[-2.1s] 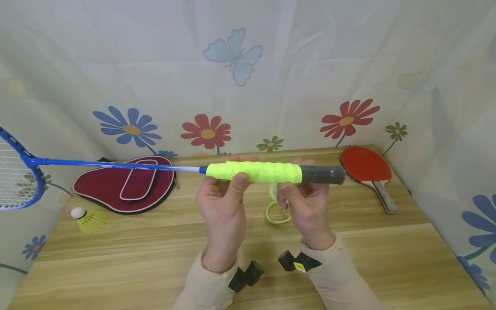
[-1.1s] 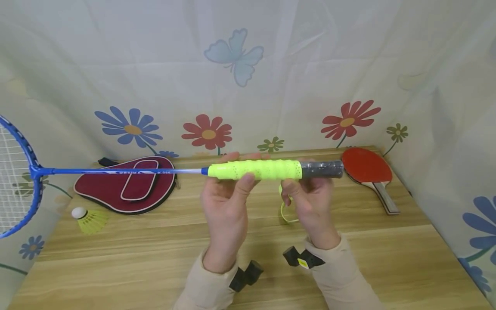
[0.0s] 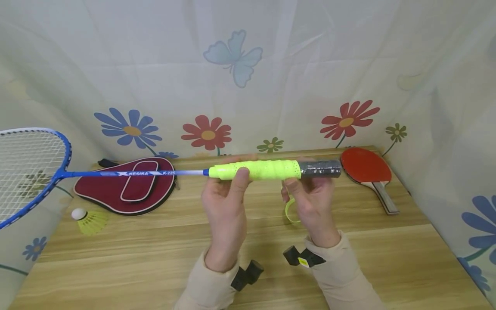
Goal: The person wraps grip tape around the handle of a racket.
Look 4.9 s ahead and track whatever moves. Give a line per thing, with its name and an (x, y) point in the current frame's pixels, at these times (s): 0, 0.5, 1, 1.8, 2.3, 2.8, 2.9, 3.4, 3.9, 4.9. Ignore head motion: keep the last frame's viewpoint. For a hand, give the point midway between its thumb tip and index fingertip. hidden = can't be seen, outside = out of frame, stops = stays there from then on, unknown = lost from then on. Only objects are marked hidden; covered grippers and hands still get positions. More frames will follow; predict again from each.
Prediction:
blue badminton racket: (175, 173) (178, 176) (174, 175) (172, 177) (169, 181) (158, 176) (159, 178) (166, 177) (165, 175) (169, 173)
neon yellow grip tape: (262, 170) (263, 166) (260, 166) (261, 171) (259, 171) (249, 173) (249, 172) (255, 171) (255, 172) (259, 169)
left hand: (240, 162) (240, 161) (237, 161) (232, 166) (229, 169) (227, 164) (229, 164) (236, 162) (235, 162) (240, 164)
right hand: (280, 173) (281, 171) (278, 171) (281, 174) (279, 175) (270, 180) (270, 178) (273, 173) (275, 172) (278, 174)

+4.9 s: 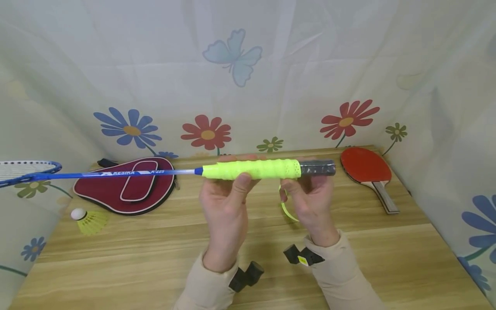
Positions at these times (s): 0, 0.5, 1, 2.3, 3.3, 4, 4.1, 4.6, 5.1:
blue badminton racket: (168, 172) (167, 178) (161, 171) (163, 176) (174, 173) (159, 162) (157, 159) (157, 169) (153, 169)
neon yellow grip tape: (259, 169) (258, 171) (252, 172) (254, 170) (265, 168) (264, 162) (263, 160) (262, 154) (258, 157)
left hand: (240, 164) (238, 166) (231, 163) (235, 163) (241, 163) (237, 152) (238, 150) (247, 150) (244, 153)
right hand: (278, 174) (279, 174) (273, 176) (276, 174) (288, 169) (293, 167) (293, 166) (290, 156) (282, 158)

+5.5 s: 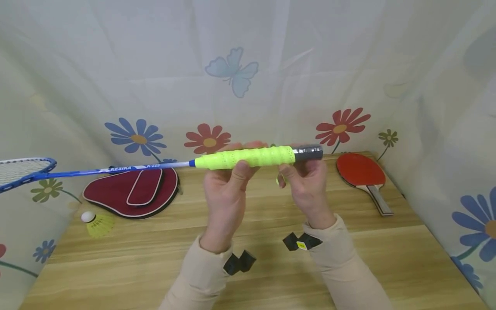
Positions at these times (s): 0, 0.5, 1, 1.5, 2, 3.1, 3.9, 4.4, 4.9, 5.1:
right hand: (274, 159) (275, 161) (278, 158) (278, 163) (278, 165) (282, 158) (280, 161) stops

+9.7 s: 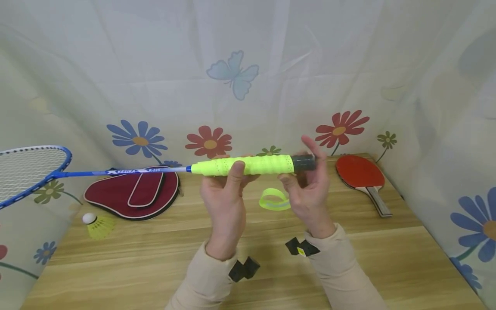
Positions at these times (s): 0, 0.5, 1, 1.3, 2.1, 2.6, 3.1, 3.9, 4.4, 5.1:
right hand: (281, 159) (284, 164) (285, 164) (283, 165) (285, 168) (284, 163) (284, 167) (284, 165) (280, 165) (278, 169)

